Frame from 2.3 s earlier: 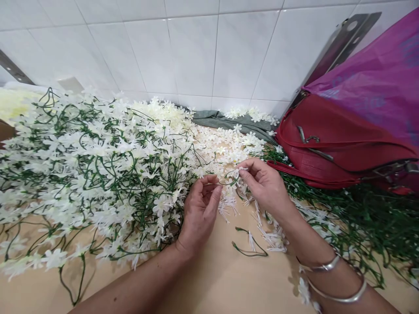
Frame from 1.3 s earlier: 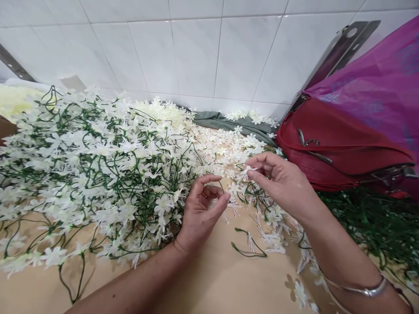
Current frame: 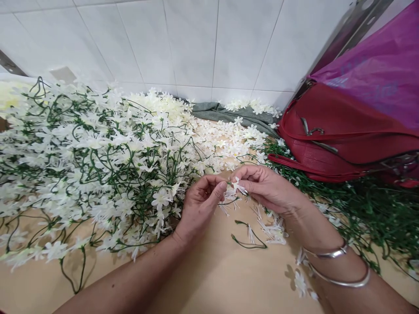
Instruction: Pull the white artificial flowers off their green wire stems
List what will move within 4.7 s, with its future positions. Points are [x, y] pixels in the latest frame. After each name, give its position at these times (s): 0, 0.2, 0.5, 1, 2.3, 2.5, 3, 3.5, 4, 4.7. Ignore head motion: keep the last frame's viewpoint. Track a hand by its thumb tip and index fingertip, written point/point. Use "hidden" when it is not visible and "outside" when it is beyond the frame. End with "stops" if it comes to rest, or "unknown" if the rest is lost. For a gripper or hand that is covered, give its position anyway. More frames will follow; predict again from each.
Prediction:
green forked wire stem: [227, 200] [226, 200] [229, 206] [225, 197] [223, 189] stops
small white artificial flower: [237, 187] [235, 188] [238, 190] [232, 187] [228, 187] stops
left hand: [227, 182]/[225, 186] [229, 183]/[227, 187] [236, 188]/[232, 193] [233, 185]/[227, 192] [223, 182]/[224, 186] stops
right hand: [236, 184]/[234, 183] [233, 185]/[235, 184] [236, 189]/[237, 187] [234, 180]/[231, 185] [227, 182]/[233, 184] [227, 183]/[235, 186] [226, 184]/[233, 187] [228, 184]/[233, 185] [226, 184]/[232, 186] [223, 185]/[231, 186]

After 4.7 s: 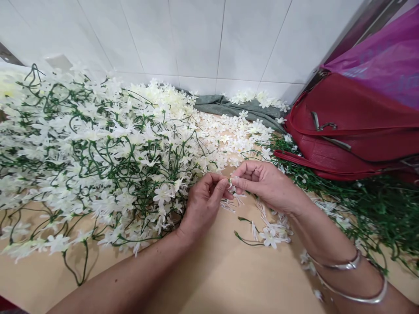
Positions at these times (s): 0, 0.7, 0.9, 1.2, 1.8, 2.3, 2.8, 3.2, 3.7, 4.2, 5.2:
green forked wire stem: [227, 185] [226, 183] [227, 178] [226, 180] [227, 180] [240, 216] [239, 219] [226, 215] stops
small white artificial flower: [232, 184] [230, 182] [233, 176] [231, 179] [231, 179] [263, 225] [254, 216] [249, 209] stops
small white artificial flower: hidden hidden hidden hidden hidden hidden hidden [238, 180] [226, 182] [227, 181] [226, 177]
left hand: [228, 179]/[227, 186] [227, 178]/[229, 184] [227, 177]/[230, 177] [227, 178]/[228, 182] [227, 178]/[228, 183] [257, 220]/[255, 226] [264, 222]/[256, 238] [236, 185]/[235, 178] [230, 180]/[222, 185] [227, 176]/[226, 178] [225, 174]/[224, 176]
right hand: [228, 181]/[235, 182] [227, 179]/[233, 180] [230, 176]/[234, 176] [228, 177]/[233, 178] [228, 177]/[232, 179] [244, 169]/[250, 173] [251, 174]/[253, 177] [238, 178]/[240, 180] [257, 159]/[260, 159] [252, 173]/[251, 176] [232, 172]/[233, 177]

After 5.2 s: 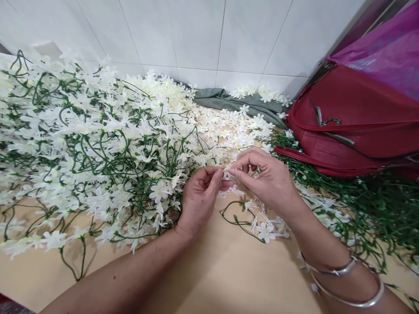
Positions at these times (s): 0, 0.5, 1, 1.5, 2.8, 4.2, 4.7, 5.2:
green forked wire stem: [225, 211] [225, 211] [225, 211] [249, 230] [234, 185] [231, 188] [229, 186] [225, 188]
small white artificial flower: [227, 173] [227, 171] [242, 160] [248, 159] [255, 167] [239, 173] [233, 176] [228, 178]
left hand: [226, 169]/[224, 172] [225, 170]/[226, 171] [233, 182]/[234, 175] [261, 247]/[254, 225] [232, 179]/[233, 175] [232, 177]/[231, 182] [229, 177]/[228, 185] [228, 177]/[226, 186]
right hand: [233, 168]/[234, 173] [230, 169]/[232, 172] [239, 161]/[247, 162] [247, 158]/[255, 159] [256, 170]/[258, 169] [239, 173]/[242, 176] [230, 176]/[236, 179] [225, 176]/[232, 181]

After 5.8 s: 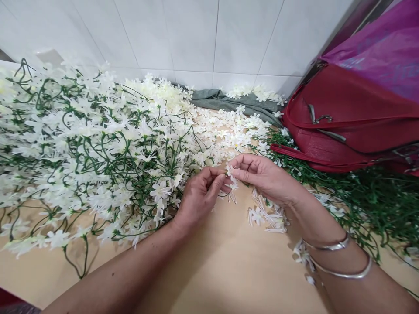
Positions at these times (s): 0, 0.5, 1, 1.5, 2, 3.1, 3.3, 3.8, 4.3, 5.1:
green forked wire stem: hidden hidden hidden hidden hidden [267, 188] [263, 188] [258, 186] [261, 188] [250, 220]
small white artificial flower: hidden hidden hidden hidden hidden hidden hidden hidden [279, 198] [268, 204]
left hand: [225, 176]/[226, 179] [223, 174]/[224, 180] [223, 170]/[223, 170] [230, 183]/[204, 148] [246, 210]/[241, 171] [258, 192]/[263, 177] [259, 192]/[259, 179] [255, 181]/[249, 176] [261, 188]/[255, 184] [266, 205]/[262, 205]
right hand: [229, 171]/[230, 172] [224, 173]/[230, 177] [235, 159]/[234, 162] [241, 159]/[247, 164] [262, 181]/[259, 184] [281, 188]/[284, 186] [276, 196]/[280, 193] [266, 217]/[270, 218] [280, 198]/[280, 198] [268, 200]/[270, 204]

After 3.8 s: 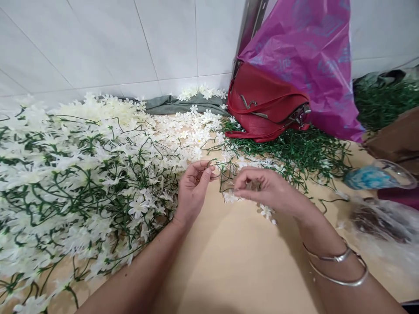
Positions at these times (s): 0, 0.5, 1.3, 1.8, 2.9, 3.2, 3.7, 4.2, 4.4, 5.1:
green forked wire stem: [221, 170] [224, 171] [224, 198] [208, 206] [208, 206] [208, 206] [208, 206] [218, 218] [223, 223] [210, 200]
small white artificial flower: hidden [237, 174] [230, 181] [216, 172] [214, 163] [216, 162] [218, 158] [233, 149] [232, 148] [215, 179]
left hand: [215, 167]/[212, 164] [222, 171]/[218, 169] [229, 182]/[228, 183] [214, 170]/[215, 172] [212, 168]/[212, 166] [212, 168]/[213, 165] [208, 170]/[208, 162] [222, 213]/[239, 218] [219, 218]/[229, 225] [206, 186]/[208, 185]
right hand: [232, 191]/[236, 190] [238, 173]/[238, 173] [228, 177]/[232, 180] [206, 162]/[206, 165] [214, 168]/[216, 159] [216, 165]/[214, 159] [222, 155]/[223, 158] [236, 145]/[238, 147] [234, 145]/[236, 146] [213, 176]/[219, 176]

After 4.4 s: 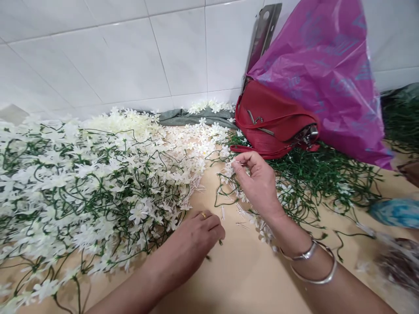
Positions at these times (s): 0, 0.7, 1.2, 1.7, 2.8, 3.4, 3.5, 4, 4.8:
green forked wire stem: [217, 242] [204, 215] [206, 218] [205, 220] [206, 217] [204, 218] [205, 218] [211, 231] [194, 253]
small white artificial flower: [232, 165] [208, 194] [208, 197] [205, 198] [207, 196] [205, 199] [206, 200] [214, 210] [213, 255]
left hand: [213, 236]/[223, 244] [203, 201]/[205, 200] [203, 203]/[205, 204] [202, 203]/[202, 208] [203, 202]/[204, 204] [202, 202]/[205, 208] [203, 203]/[205, 208] [209, 215]/[209, 220] [202, 206]/[202, 194]
right hand: [234, 162]/[236, 163] [208, 193]/[216, 193] [207, 196]/[214, 195] [205, 198]/[210, 198] [205, 197]/[211, 198] [204, 200]/[209, 200] [204, 201]/[210, 201] [213, 191]/[219, 187] [220, 177]/[222, 180]

